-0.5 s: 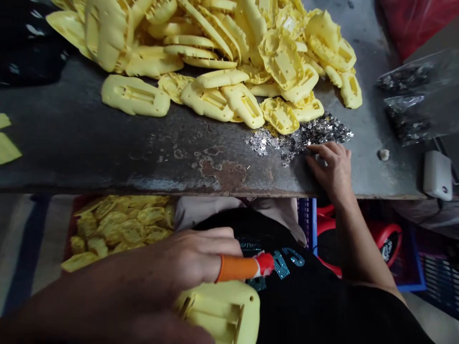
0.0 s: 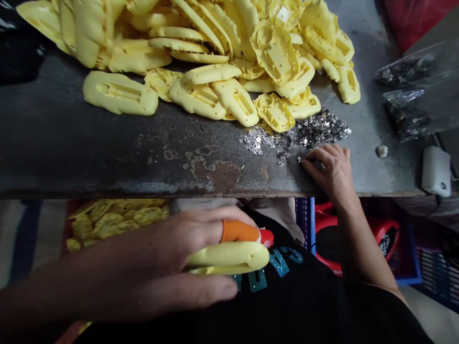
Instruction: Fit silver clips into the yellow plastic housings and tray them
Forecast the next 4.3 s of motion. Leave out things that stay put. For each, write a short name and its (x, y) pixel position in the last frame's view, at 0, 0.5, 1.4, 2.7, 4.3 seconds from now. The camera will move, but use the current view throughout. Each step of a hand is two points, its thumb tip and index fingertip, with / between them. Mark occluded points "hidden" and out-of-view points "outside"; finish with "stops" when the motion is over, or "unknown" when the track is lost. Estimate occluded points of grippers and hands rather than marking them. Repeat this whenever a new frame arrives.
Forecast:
yellow plastic housing: (214, 282) (217, 245) (248, 217) (249, 219) (234, 195)
small silver clip: hidden (298, 168) (266, 190) (270, 193) hidden
right hand: (302, 159)/(304, 162) (300, 175)/(301, 174) (277, 200)/(259, 195) (281, 199)/(269, 196) (269, 189)/(268, 181)

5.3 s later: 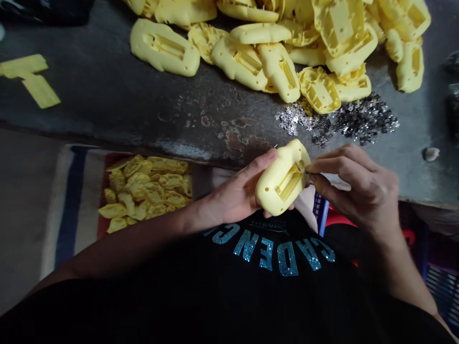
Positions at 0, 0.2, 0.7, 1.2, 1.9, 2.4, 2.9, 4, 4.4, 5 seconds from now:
yellow plastic housing: (283, 178) (284, 181) (283, 181) (282, 180) (287, 181) (289, 182) (290, 181) (248, 144) (267, 161) (278, 176)
small silver clip: hidden hidden hidden hidden hidden hidden hidden hidden (301, 139) (288, 160)
left hand: (279, 147)/(304, 162) (280, 153)/(302, 166) (282, 150)/(303, 169) (279, 150)/(302, 167) (284, 161)/(299, 170) (283, 162)/(299, 164) (293, 176)/(296, 160) (233, 130)/(257, 124) (255, 141)/(280, 146) (266, 158)/(286, 155)
right hand: (310, 177)/(304, 174) (307, 178)/(297, 178) (303, 180)/(293, 175) (304, 177)/(296, 176) (309, 172)/(302, 177) (307, 173)/(299, 174) (298, 181)/(300, 149) (294, 138)/(294, 137) (300, 139)/(302, 144) (292, 156)/(296, 164)

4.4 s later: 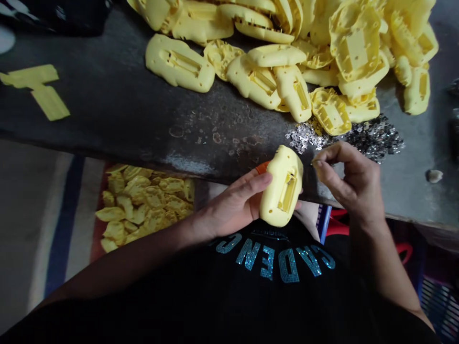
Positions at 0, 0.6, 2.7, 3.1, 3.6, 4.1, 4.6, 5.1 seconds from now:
yellow plastic housing: (281, 185) (291, 200) hidden hidden hidden hidden hidden hidden
yellow plastic housing: (331, 111) (331, 111) (309, 207) (297, 199) (285, 185) (290, 185) (301, 199) (316, 213)
small silver clip: (313, 162) (302, 185) hidden hidden hidden hidden hidden hidden
left hand: (273, 169)/(293, 168) (282, 185)/(298, 176) (266, 194)/(284, 171) (292, 178)/(308, 184) (277, 160)/(296, 168) (282, 160)/(299, 169) (290, 170)/(312, 185) (311, 183)/(324, 196)
right hand: (313, 162)/(314, 167) (306, 181)/(309, 189) (337, 205)/(337, 199) (345, 167)/(339, 161) (339, 161)/(337, 158) (344, 160)/(340, 160) (357, 177)/(353, 172) (336, 197)/(338, 197)

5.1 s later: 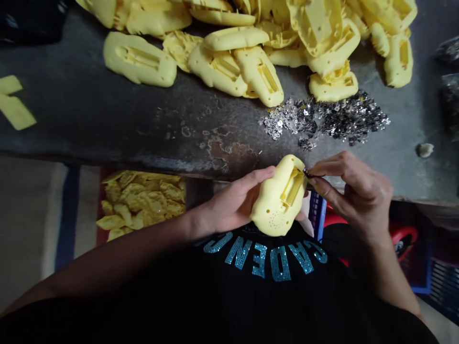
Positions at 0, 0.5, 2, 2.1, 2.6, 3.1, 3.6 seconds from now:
yellow plastic housing: (280, 196) (275, 203) (274, 207) (275, 208) (278, 210) (281, 208) (279, 206)
small silver clip: (306, 173) (300, 175) (302, 182) (304, 184) (307, 183) (306, 180) (303, 182)
left hand: (278, 166)/(300, 181) (277, 171)/(298, 188) (272, 173)/(301, 171) (273, 175)/(303, 174) (275, 181)/(301, 172) (278, 186)/(302, 169) (274, 181)/(300, 162)
right hand: (311, 180)/(308, 178) (307, 181)/(301, 178) (308, 191)/(298, 183) (308, 189)/(299, 186) (311, 185)/(314, 193) (310, 184)/(311, 190) (312, 191)/(301, 184)

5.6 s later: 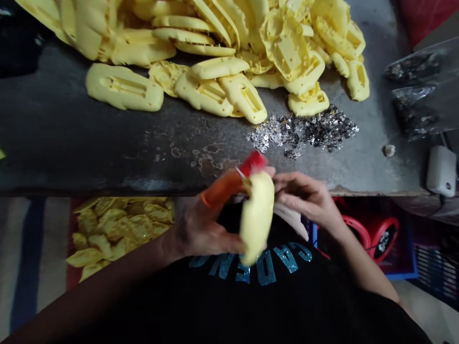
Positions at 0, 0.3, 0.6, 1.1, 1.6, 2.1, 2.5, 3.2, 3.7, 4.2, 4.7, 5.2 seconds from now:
yellow plastic housing: (257, 217) (239, 176) (246, 180) (266, 197) (267, 209) (269, 207) (276, 210) (241, 198) (220, 187) (252, 202) (260, 212) (261, 210)
small silver clip: hidden hidden hidden (305, 174) (281, 197) (282, 200) hidden hidden hidden hidden hidden hidden
small silver clip: hidden hidden hidden hidden hidden hidden hidden hidden hidden (274, 183) (275, 196) (270, 197)
left hand: (254, 239)/(256, 174) (219, 161)/(246, 147) (231, 163)/(256, 153) (261, 177)/(278, 178) (263, 183)/(281, 189) (262, 180)/(284, 186) (278, 215)/(280, 184) (231, 197)/(243, 170) (199, 177)/(232, 161) (236, 182)/(270, 180) (250, 192)/(280, 181) (251, 193)/(277, 178)
right hand: (277, 194)/(274, 183) (308, 151)/(303, 149) (302, 150)/(302, 152) (303, 177)/(304, 175) (288, 201)/(279, 203) (291, 204)/(279, 207) (279, 207)/(280, 176) (270, 174)/(265, 160) (269, 145)/(269, 154) (274, 184)/(283, 185) (280, 196)/(281, 197) (267, 200)/(278, 198)

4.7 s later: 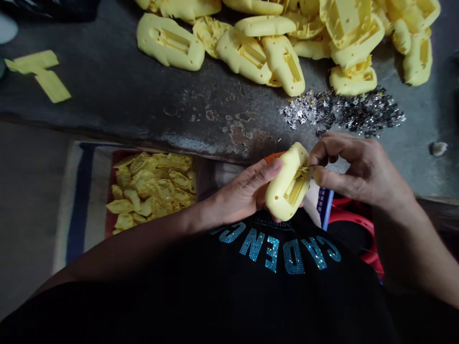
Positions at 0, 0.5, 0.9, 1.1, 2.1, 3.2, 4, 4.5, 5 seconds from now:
yellow plastic housing: (288, 182) (288, 181) (290, 178) (279, 178) hidden hidden hidden hidden hidden
yellow plastic housing: (285, 65) (285, 65) (285, 65) (285, 65) (298, 67) (297, 164) (308, 169) (300, 179) (303, 181)
small silver clip: hidden hidden hidden hidden hidden hidden (340, 154) (325, 155) (328, 161)
left hand: (287, 155)/(310, 157) (288, 156)/(307, 154) (291, 168)/(298, 151) (283, 188)/(291, 160) (163, 198)/(158, 176) (287, 145)/(305, 152) (310, 143)/(320, 166) (309, 146)/(321, 167) (311, 149)/(318, 166)
right hand: (311, 170)/(312, 171) (299, 170)/(309, 171) (296, 174)/(300, 145) (286, 171)/(292, 142) (292, 95)/(307, 62) (360, 139)/(355, 143) (337, 167)/(340, 163) (330, 169)/(321, 161) (336, 169)/(328, 160)

